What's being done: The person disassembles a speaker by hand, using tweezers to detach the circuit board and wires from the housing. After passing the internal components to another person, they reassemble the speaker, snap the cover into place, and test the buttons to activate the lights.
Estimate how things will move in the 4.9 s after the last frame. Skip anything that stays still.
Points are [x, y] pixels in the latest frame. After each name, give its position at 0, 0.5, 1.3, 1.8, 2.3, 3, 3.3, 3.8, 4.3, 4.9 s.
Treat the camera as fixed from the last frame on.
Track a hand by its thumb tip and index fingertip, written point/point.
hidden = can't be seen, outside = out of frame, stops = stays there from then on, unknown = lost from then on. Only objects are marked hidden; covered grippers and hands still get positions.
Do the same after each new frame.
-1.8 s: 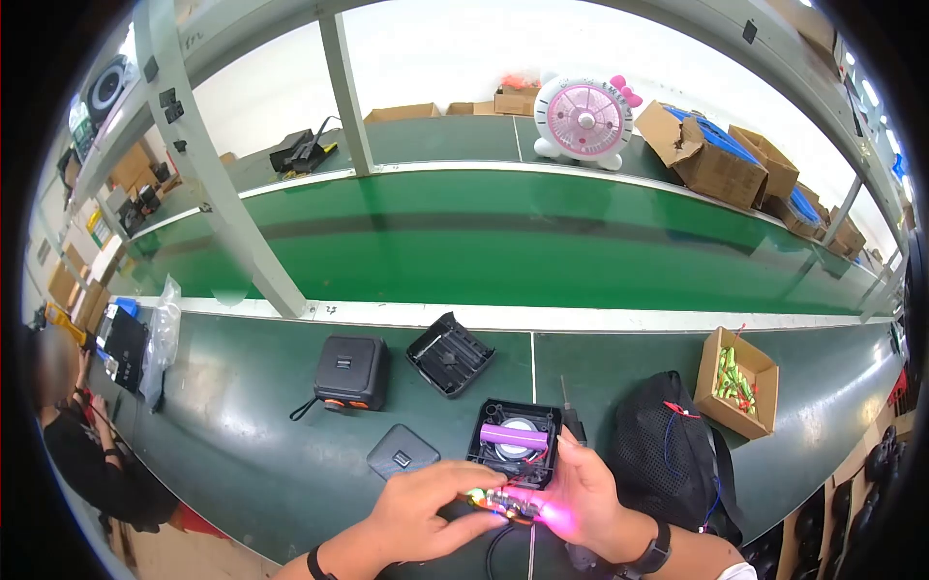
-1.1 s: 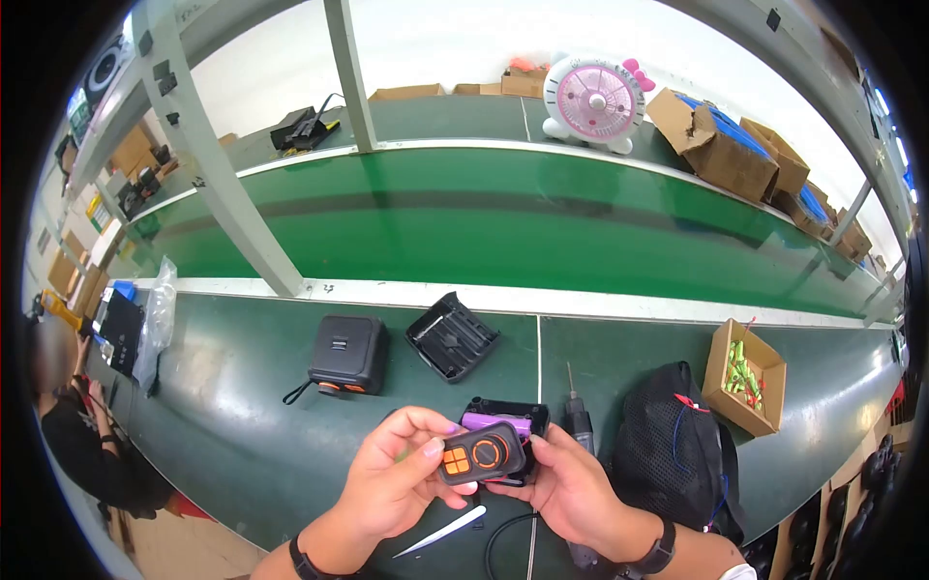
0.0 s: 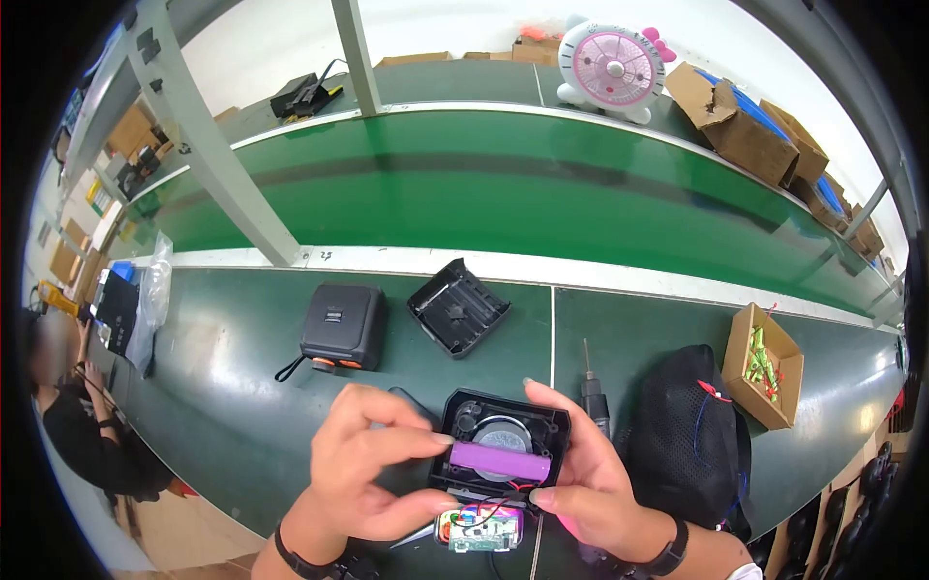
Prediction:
open black speaker housing with purple battery and wired circuit board: [501, 449] [477, 464] [489, 478] [496, 479] [482, 461] [474, 453] [479, 455] [483, 469] [468, 452] [475, 484]
left hand: [465, 498]/[439, 439] [470, 497]/[475, 467] [477, 538]/[461, 414] [488, 529]/[476, 416] [472, 474]/[457, 395] [470, 479]/[432, 390] [483, 506]/[429, 399] [481, 531]/[427, 410] [445, 428]/[447, 399] [442, 487]/[415, 412]
right hand: [531, 496]/[528, 387] [499, 519]/[505, 405] [514, 534]/[509, 425] [505, 539]/[513, 432] [543, 488]/[509, 403] [500, 516]/[510, 394] [498, 514]/[515, 398] [497, 532]/[522, 410] [498, 525]/[533, 397] [477, 551]/[500, 422]

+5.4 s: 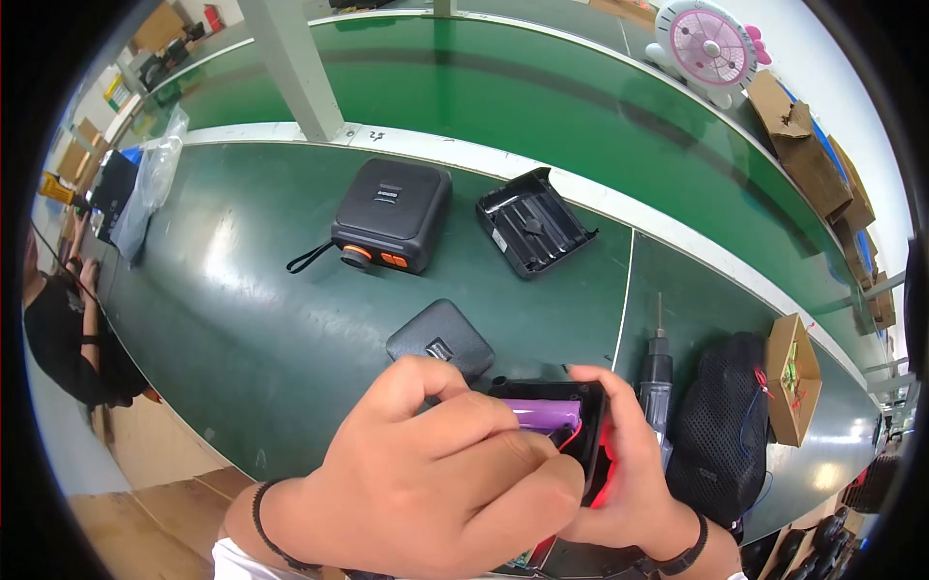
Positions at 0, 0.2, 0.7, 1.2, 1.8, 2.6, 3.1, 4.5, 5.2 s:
open black speaker housing with purple battery and wired circuit board: [549, 431] [547, 433] [566, 450] [569, 456] [578, 457] [581, 441] [599, 436] [631, 400] [645, 384]
left hand: [523, 487]/[544, 481] [516, 476]/[532, 475] [521, 468]/[524, 459] [525, 482]/[514, 462] [530, 490]/[519, 474] [543, 501]/[543, 506] [546, 525]/[536, 538] [516, 511]/[602, 442] [550, 506]/[581, 319]
right hand: [522, 515]/[576, 370] [522, 512]/[572, 371] [526, 528]/[564, 374] [534, 542]/[568, 375] [536, 545]/[583, 370] [533, 521]/[647, 377] [540, 525]/[675, 391] [618, 435]/[616, 345] [668, 414]/[636, 350]

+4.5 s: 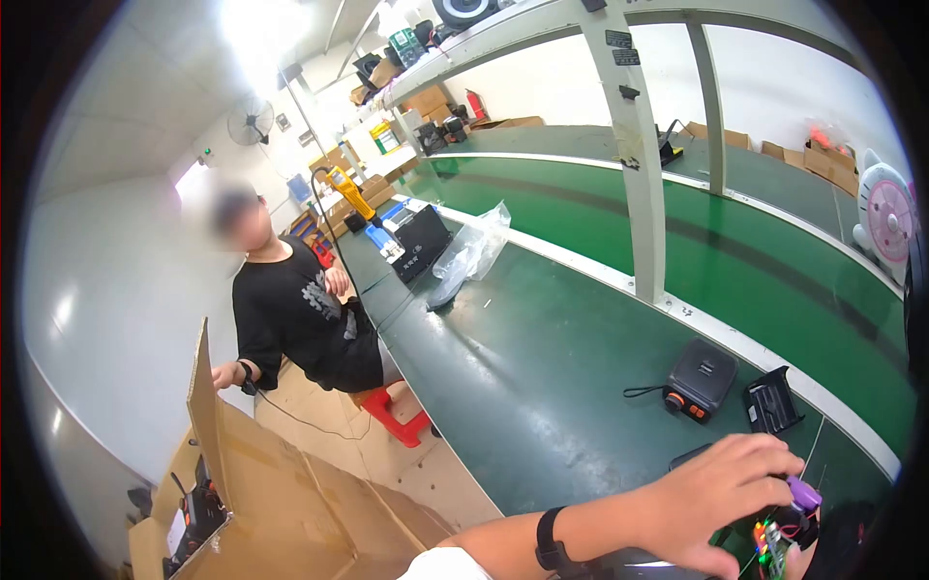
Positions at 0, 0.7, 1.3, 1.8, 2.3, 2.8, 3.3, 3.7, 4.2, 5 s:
open black speaker housing with purple battery and wired circuit board: [791, 510] [799, 505] [792, 505] [780, 503] [784, 514] [766, 432] [532, 296] [515, 296] [497, 301] [499, 300]
left hand: [722, 556]/[788, 494] [730, 566]/[786, 459] [775, 552]/[795, 489] [761, 546]/[782, 445] [742, 578]/[775, 475] [755, 503]/[733, 382] [549, 315]/[510, 285] [531, 308]/[489, 284] [506, 328]/[454, 301] [607, 360]/[598, 348]
right hand: [781, 524]/[793, 482] [803, 527]/[800, 493] [794, 529]/[806, 479] [792, 529]/[796, 477] outside/[821, 489] [793, 561]/[827, 477] [799, 516]/[809, 480] [800, 513]/[810, 478] [797, 515]/[809, 479] [707, 567]/[729, 530]

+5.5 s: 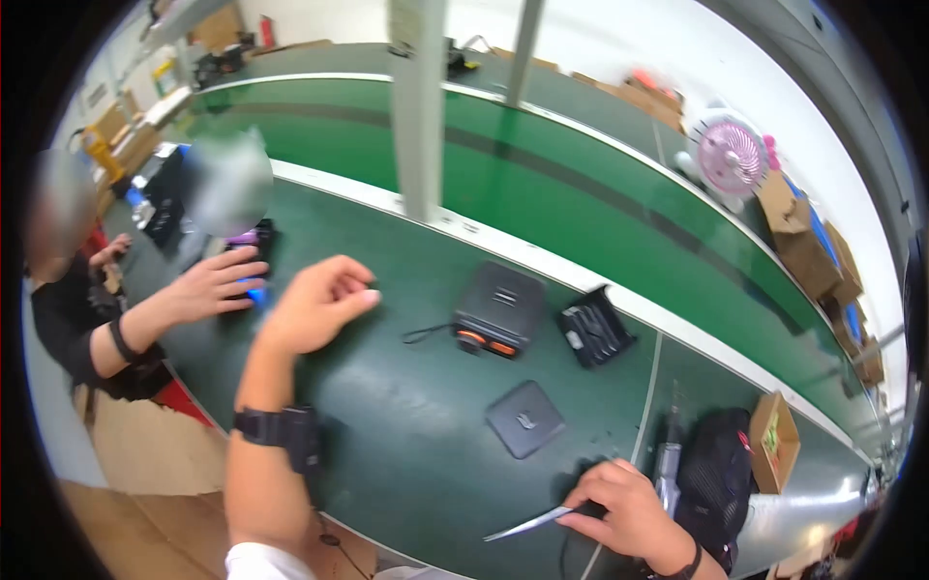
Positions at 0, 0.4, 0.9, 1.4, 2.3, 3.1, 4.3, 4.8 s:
flat square speaker grille cover: [525, 419] [525, 419] [525, 419] [525, 419] [525, 419] [532, 418] [577, 478] [573, 476]
metal tweezers: [530, 523] [530, 512] [544, 484] [513, 491] [513, 491] [513, 491] hidden hidden
left hand: [373, 299]/[366, 285] [373, 295]/[368, 283] [380, 306]/[373, 299] [510, 542]/[504, 531] [601, 385]/[607, 375] [552, 447]/[575, 379] [569, 477]/[577, 404] [561, 475]/[579, 404]
right hand: [568, 521]/[567, 496] [567, 519]/[585, 509] [573, 509]/[597, 501] [604, 508]/[620, 498] [630, 455]/[636, 429] [634, 451]/[646, 437] [620, 454]/[629, 444] [619, 453]/[630, 445]

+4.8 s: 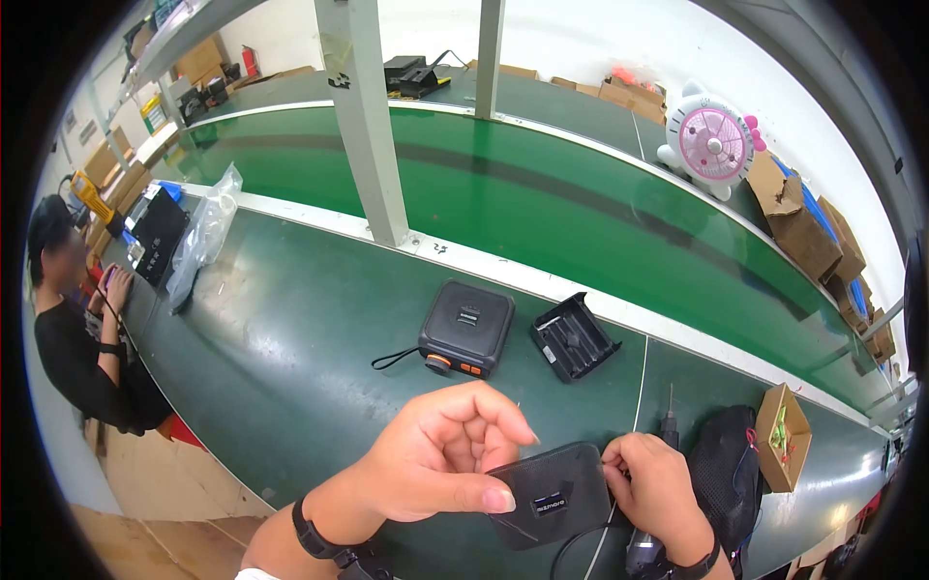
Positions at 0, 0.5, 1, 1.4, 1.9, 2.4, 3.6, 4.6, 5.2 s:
flat square speaker grille cover: [549, 497] [600, 498] [595, 473] [603, 466] [610, 462] [600, 456] [589, 484] [395, 398] [397, 392]
black wrist strap: hidden hidden hidden hidden hidden hidden hidden [574, 505] [588, 491]
left hand: [505, 505]/[523, 430] [574, 507]/[575, 488] [584, 491]/[577, 469] [590, 493]/[579, 485] [585, 503]/[576, 493] [583, 494]/[573, 478] [592, 481]/[594, 450] [387, 380]/[372, 365] [562, 500]/[562, 475]
right hand: [604, 470]/[614, 462] [577, 515]/[578, 492] [582, 500]/[579, 474] [594, 496]/[592, 468] [594, 494]/[591, 473] [589, 495]/[589, 467] [593, 499]/[600, 486] [563, 517]/[582, 491] [592, 499]/[617, 480]

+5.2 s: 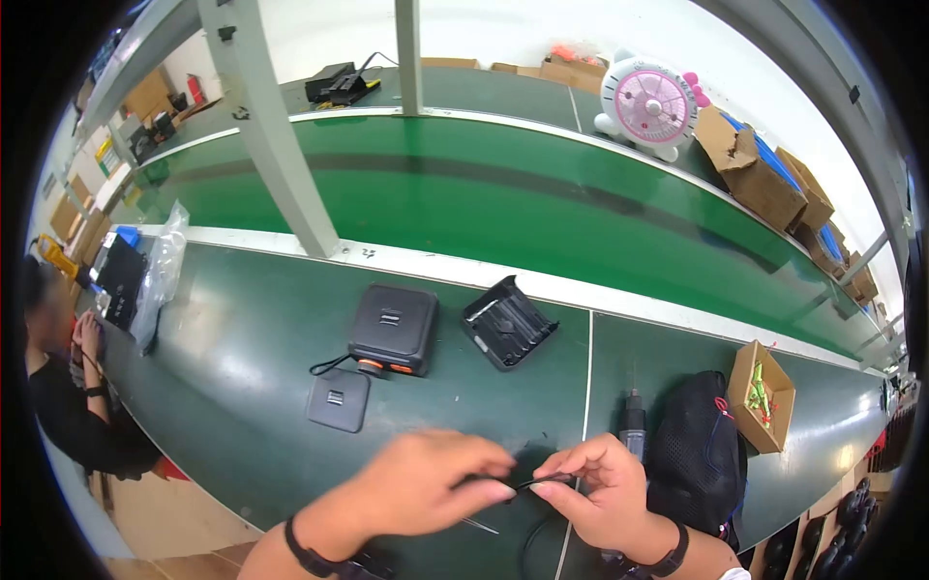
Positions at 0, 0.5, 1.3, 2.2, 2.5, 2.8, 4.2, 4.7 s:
black wrist strap: [525, 483] [531, 482] [521, 497] [483, 451] [481, 433] [475, 427] [483, 456] hidden
assembled black speaker with orange buttons: [393, 329] [393, 329] [393, 329] [393, 329] [393, 329] [393, 329] [398, 331] [540, 472]
left hand: [502, 493]/[500, 468] [500, 490]/[490, 477] [501, 515]/[496, 489] [479, 460]/[469, 442] [474, 445]/[465, 427] [469, 437]/[460, 423] [408, 378]/[395, 296] [531, 505]/[564, 464]
right hand: [537, 489]/[562, 468] [546, 484]/[561, 458] [544, 492]/[552, 484] unknown

